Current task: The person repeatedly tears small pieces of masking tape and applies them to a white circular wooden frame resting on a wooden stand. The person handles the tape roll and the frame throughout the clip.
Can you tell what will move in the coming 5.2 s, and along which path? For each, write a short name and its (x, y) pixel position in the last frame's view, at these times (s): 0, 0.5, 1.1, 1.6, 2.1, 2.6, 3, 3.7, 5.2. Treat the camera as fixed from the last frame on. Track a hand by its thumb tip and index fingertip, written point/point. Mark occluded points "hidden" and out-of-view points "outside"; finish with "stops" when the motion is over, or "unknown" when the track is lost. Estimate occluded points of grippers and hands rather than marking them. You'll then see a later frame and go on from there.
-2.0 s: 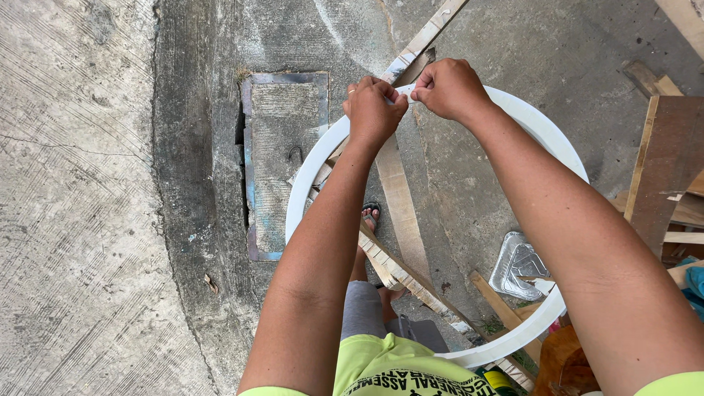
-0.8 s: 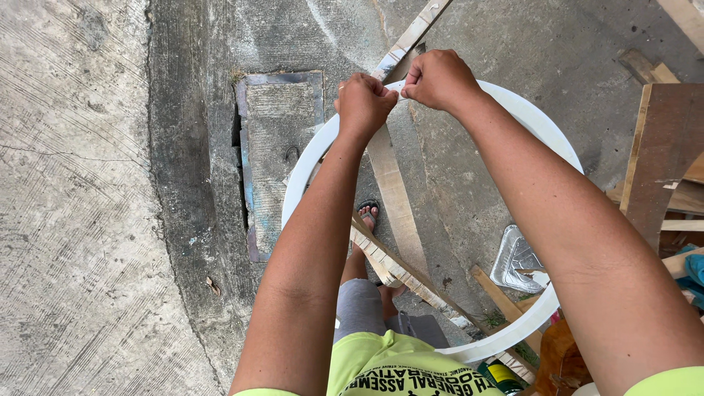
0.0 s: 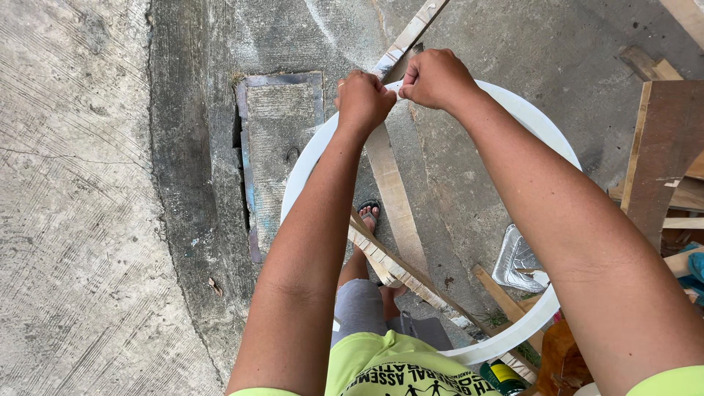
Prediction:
left hand: (387, 95)/(383, 98) (390, 95)/(380, 103) (387, 91)/(378, 99) (388, 93)/(382, 99) (389, 93)/(385, 98) (389, 93)/(385, 99) (389, 93)/(386, 99) (390, 94)/(386, 101) (392, 95)/(383, 84)

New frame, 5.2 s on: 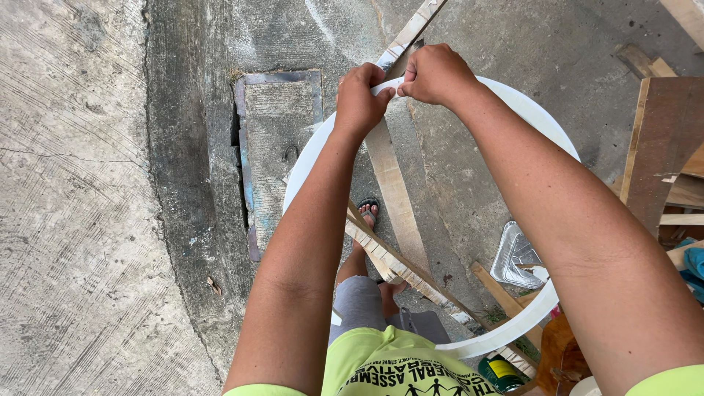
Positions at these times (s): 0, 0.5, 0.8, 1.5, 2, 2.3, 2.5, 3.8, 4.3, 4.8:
roll of masking tape: (590, 389) (590, 389) (590, 389) (590, 389) (590, 389) (590, 389) (590, 389) (584, 380) outside (621, 369)
left hand: (392, 92)/(382, 81) (394, 84)/(385, 83) (390, 83)/(387, 83) (386, 82)/(386, 80) (383, 75)/(377, 75) (452, 171)/(457, 160) (510, 296)/(519, 292) outside outside outside
right hand: (397, 94)/(408, 89) (411, 78)/(421, 69) (408, 79)/(408, 77) (415, 78)/(411, 74) (533, 214)/(531, 206) (591, 321)/(588, 312) (609, 339)/(608, 331) outside outside outside

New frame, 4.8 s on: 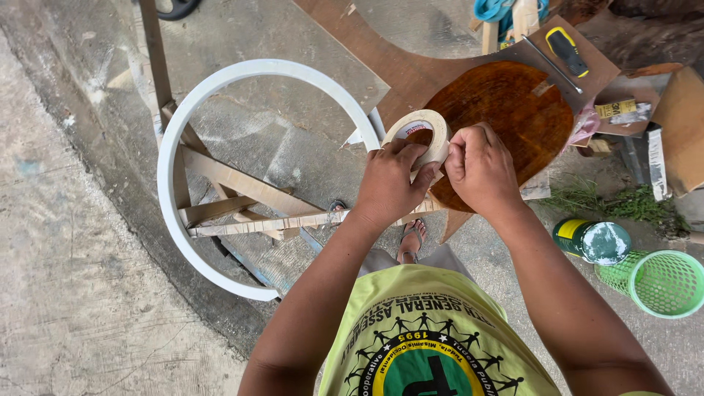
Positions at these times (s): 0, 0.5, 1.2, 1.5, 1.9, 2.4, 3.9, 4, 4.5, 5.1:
roll of masking tape: (416, 142) (425, 135) (454, 134) (446, 141) (441, 147) (445, 143) (447, 166) (448, 166) (451, 169) (455, 177)
left hand: (434, 168)/(425, 151) (448, 160)/(436, 144) (483, 165)/(470, 145) (481, 159)/(462, 143) (482, 162)/(459, 147) (483, 164)/(466, 142) (483, 178)/(485, 169) (484, 178)/(485, 169) (490, 180)/(491, 176) (492, 192)/(496, 188)
right hand: (453, 148)/(460, 142) (466, 142)/(473, 128) (506, 138)/(505, 135) (508, 142)/(508, 142) (497, 145)/(510, 140) (501, 149)/(539, 105) (498, 173)/(496, 161) (500, 173)/(497, 166) (502, 178)/(500, 173) (538, 174)/(538, 164)

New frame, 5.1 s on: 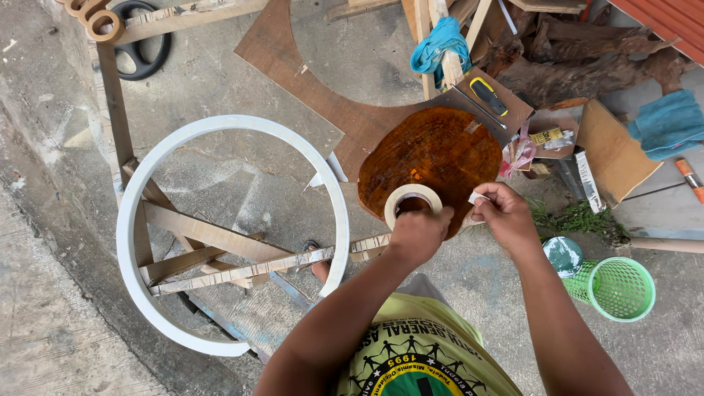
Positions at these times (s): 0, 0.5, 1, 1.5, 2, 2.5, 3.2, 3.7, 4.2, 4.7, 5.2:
small piece of masking tape: (477, 199) (444, 196) (293, 221) (160, 251) (120, 207) (138, 203) (138, 204) (137, 204) (135, 205) stops
left hand: (443, 221)/(446, 217) (433, 228)/(428, 204) (285, 231)/(285, 233) (153, 259)/(159, 263) (107, 214)/(115, 216) (128, 209)/(130, 211) (128, 211)/(130, 213) (128, 212)/(129, 213) (121, 212)/(116, 216) (125, 212)/(122, 213) (126, 212)/(124, 211)
right hand: (478, 202)/(477, 192) (449, 197)/(449, 174) (297, 224)/(287, 208) (166, 245)/(160, 244) (128, 200)/(125, 199) (139, 197)/(140, 195) (141, 198)/(137, 195) (139, 199)/(134, 195) (138, 202)/(135, 198) (126, 199)/(125, 186) (123, 199)/(128, 194)

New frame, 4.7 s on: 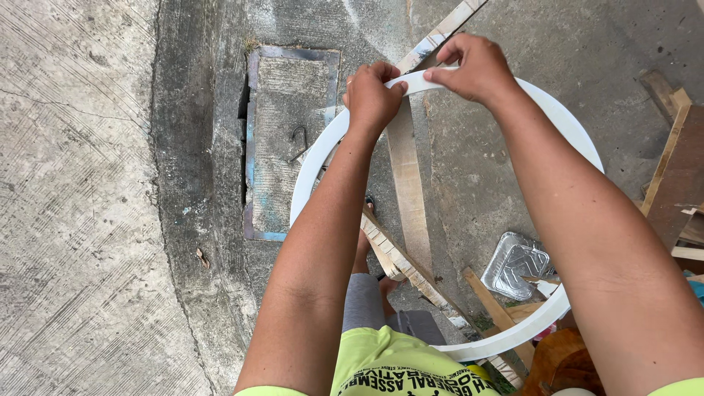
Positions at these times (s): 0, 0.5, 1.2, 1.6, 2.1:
right hand: (425, 77)/(441, 64) (420, 71)/(429, 71) (444, 71)/(442, 69) (478, 103)/(474, 98) (454, 128)/(452, 123)

